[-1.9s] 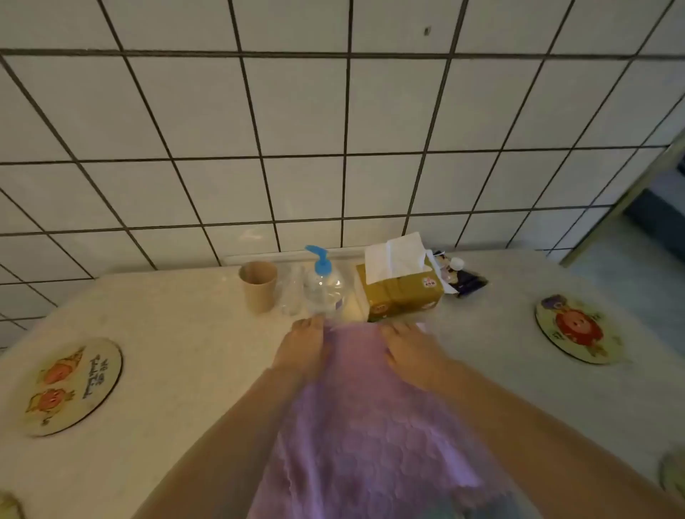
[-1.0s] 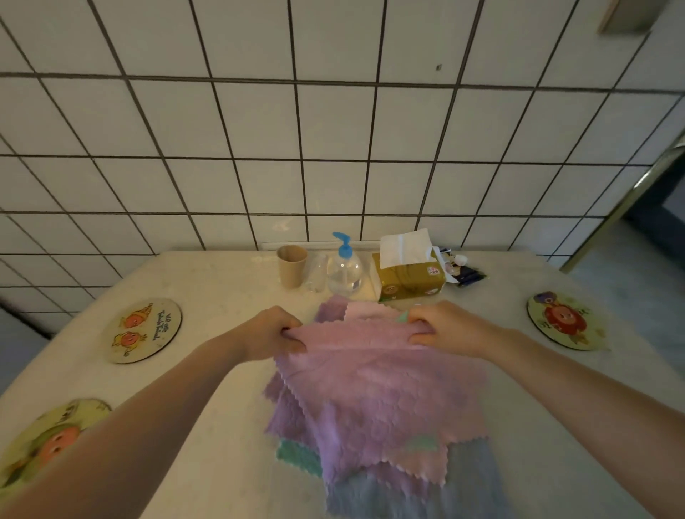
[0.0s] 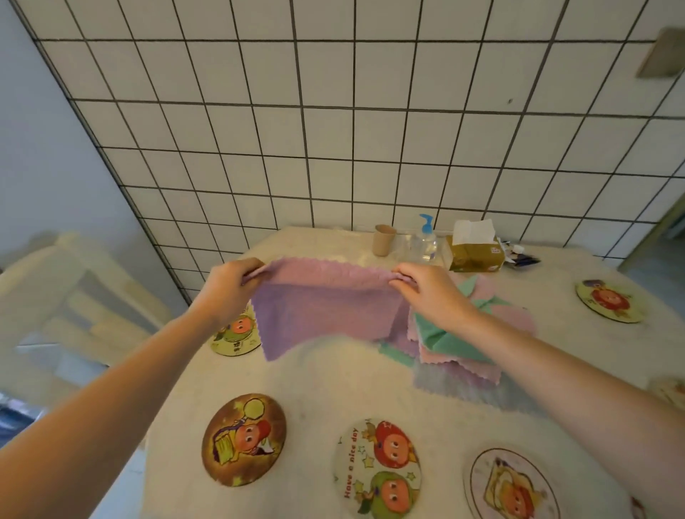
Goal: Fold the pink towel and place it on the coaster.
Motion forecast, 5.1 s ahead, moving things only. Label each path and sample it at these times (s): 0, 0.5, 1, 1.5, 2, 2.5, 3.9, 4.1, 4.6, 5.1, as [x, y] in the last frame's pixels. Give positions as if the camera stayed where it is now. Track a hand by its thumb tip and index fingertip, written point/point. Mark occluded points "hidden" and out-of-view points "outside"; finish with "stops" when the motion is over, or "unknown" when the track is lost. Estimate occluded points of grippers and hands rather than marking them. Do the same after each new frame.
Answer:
purple-pink towel with grey back: [326, 305] [310, 416] [311, 412] [316, 402] [316, 400] [321, 396] [321, 401] [323, 416] [310, 421] [303, 416]
left hand: [263, 273]/[264, 285] [249, 467]/[266, 460] [253, 409]/[248, 414] [261, 384]/[257, 393] [265, 377]/[257, 373] [269, 386]/[270, 371] [368, 444]/[367, 415] [355, 469]/[365, 438] [317, 460]/[330, 463] [267, 412]/[270, 428]
right hand: [391, 283]/[395, 291] [376, 461]/[361, 454] [379, 406]/[384, 410] [374, 375]/[379, 381] [368, 373]/[371, 366] [369, 377]/[371, 360] [373, 444]/[362, 443] [409, 428]/[376, 407] [361, 442]/[348, 443] [317, 382]/[321, 391]

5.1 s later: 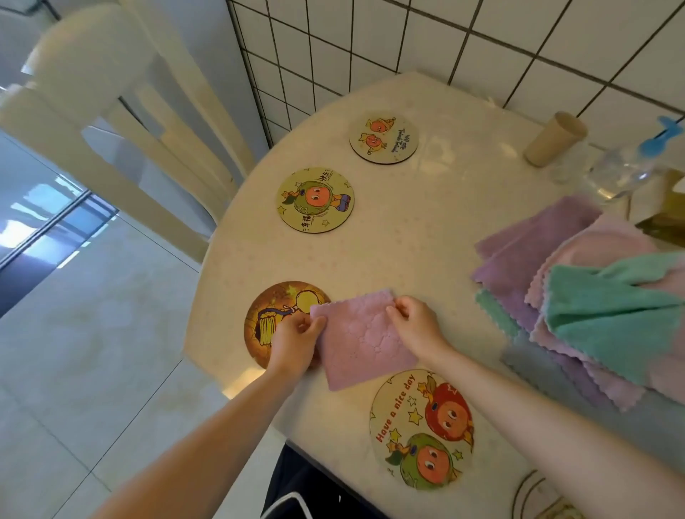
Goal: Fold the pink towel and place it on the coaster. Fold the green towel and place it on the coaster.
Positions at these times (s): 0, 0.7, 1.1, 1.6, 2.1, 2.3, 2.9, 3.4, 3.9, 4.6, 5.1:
purple-pink towel with grey back: [361, 339] [358, 340] [359, 341] [367, 329] [375, 155] [381, 132] stops
green towel with pink back: [615, 312] [615, 312] [615, 312] [615, 312] [615, 312] [615, 312] [615, 312] [615, 312] [577, 309] [585, 321] [562, 286]
left hand: [322, 316]/[321, 334] [341, 364]/[330, 323] [330, 355]/[319, 326] [337, 327]/[328, 333] [350, 143]/[346, 149] [358, 120]/[351, 117] [361, 121]/[357, 110] [384, 140]/[381, 135] [525, 273]/[520, 270] [602, 302]/[607, 272] [602, 239]/[599, 238]
right hand: [389, 306]/[390, 319] [382, 321]/[394, 291] [385, 330]/[408, 313] [388, 311]/[391, 319] [402, 155]/[405, 154] [409, 137]/[407, 133] [408, 143]/[415, 145] [457, 175]/[457, 171] [619, 300]/[614, 286] [669, 278]/[671, 279] outside

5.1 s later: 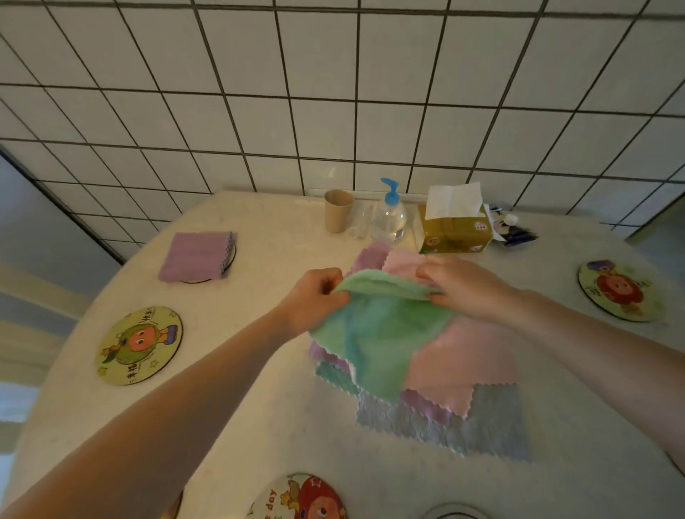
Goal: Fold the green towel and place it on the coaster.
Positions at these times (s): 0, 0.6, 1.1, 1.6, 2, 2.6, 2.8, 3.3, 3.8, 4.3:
green towel with pink back: [380, 326] [277, 328] [203, 292] [218, 359] [220, 403] [227, 389] [225, 391] [229, 388] [225, 382] [225, 379]
left hand: [343, 297]/[333, 300] [180, 352]/[180, 343] [52, 272]/[59, 270] [79, 440]/[106, 411] [79, 478]/[97, 470] [130, 359]/[127, 364] [130, 359]/[129, 365] [133, 356]/[131, 363] [163, 419]/[174, 381] [112, 453]/[110, 411]
right hand: [422, 297]/[420, 287] [309, 292]/[295, 298] [236, 255]/[214, 240] [268, 434]/[238, 406] [245, 484]/[256, 481] [274, 365]/[268, 371] [273, 360]/[268, 365] [274, 352]/[279, 358] [252, 382]/[251, 362] [278, 455]/[245, 426]

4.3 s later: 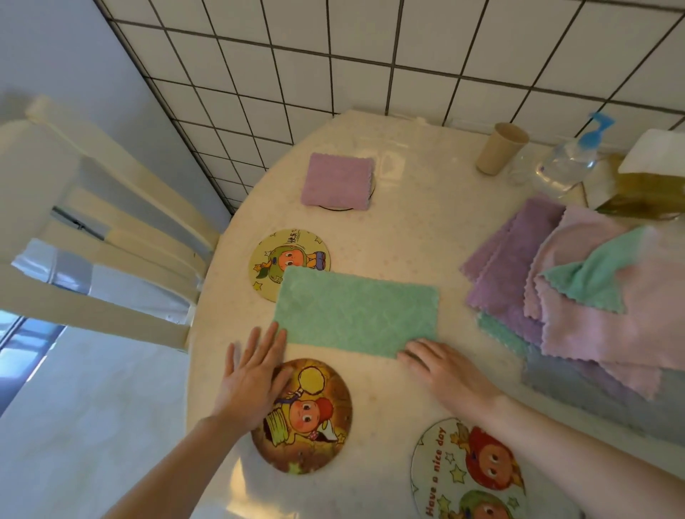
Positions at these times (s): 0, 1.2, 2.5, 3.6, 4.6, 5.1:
green towel with pink back: [358, 312] [360, 412] [346, 362] [291, 271] [283, 255] [283, 255]
left hand: [290, 366]/[280, 326] [342, 467]/[350, 430] [321, 376]/[306, 344] [272, 241]/[268, 239] [328, 257]/[335, 239] [521, 323]/[523, 309]
right hand: [446, 397]/[411, 364] [415, 430]/[384, 424] [375, 356]/[370, 323] [314, 270]/[314, 267] [398, 305]/[394, 303] [603, 317]/[608, 297]

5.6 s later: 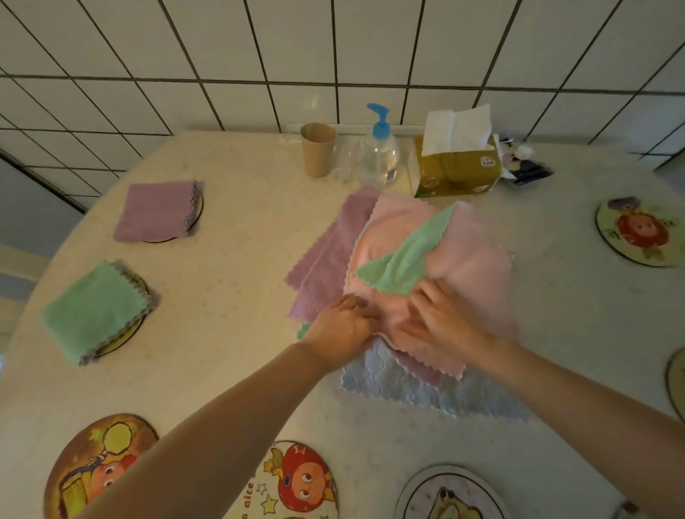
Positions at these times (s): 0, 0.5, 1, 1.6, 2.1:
green towel with pink back: [433, 273] [434, 268] [332, 226] [134, 342] [162, 479]
left hand: [376, 341]/[379, 329] [370, 267]/[366, 284] [198, 156]/[202, 186] outside outside
right hand: [403, 328]/[421, 313] [441, 312]/[434, 295] [399, 193]/[389, 183] [228, 384]/[199, 347] outside

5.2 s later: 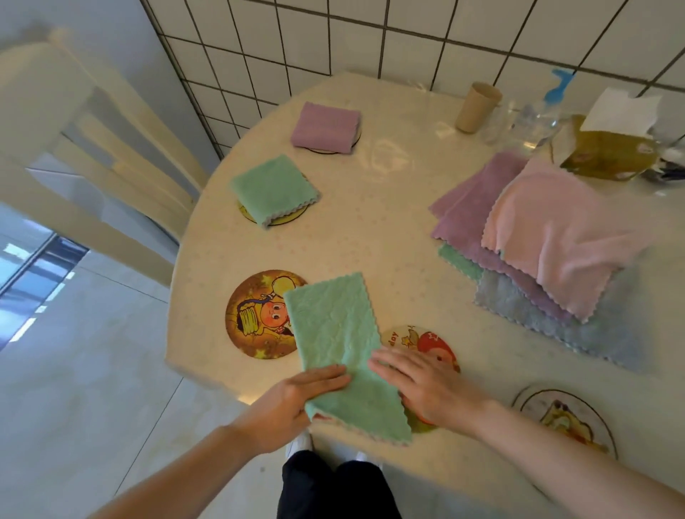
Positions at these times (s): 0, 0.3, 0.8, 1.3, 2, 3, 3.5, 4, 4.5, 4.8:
green towel with pink back: [345, 353] [342, 360] [326, 333] [330, 325] [328, 325] [268, 310] [260, 301] [260, 301] [260, 301] hidden
green towel with pink back: [557, 232] [557, 232] [557, 232] [557, 232] [557, 232] [557, 232] [557, 232] [559, 223] [555, 195] [542, 174]
left hand: [337, 406]/[350, 373] [326, 411]/[340, 390] [300, 345]/[301, 338] [296, 318]/[288, 325] [291, 318]/[292, 326] [237, 293]/[239, 264] [335, 270]/[350, 252] [535, 274]/[537, 257] [504, 189]/[499, 186] [469, 150]/[485, 149]
right hand: [409, 381]/[373, 360] [396, 389]/[366, 385] [361, 318]/[365, 329] [367, 299]/[375, 311] [352, 309]/[364, 299] [300, 300]/[312, 295] [438, 288]/[441, 283] [561, 311]/[564, 300] [630, 205]/[633, 191] [642, 171]/[642, 157]

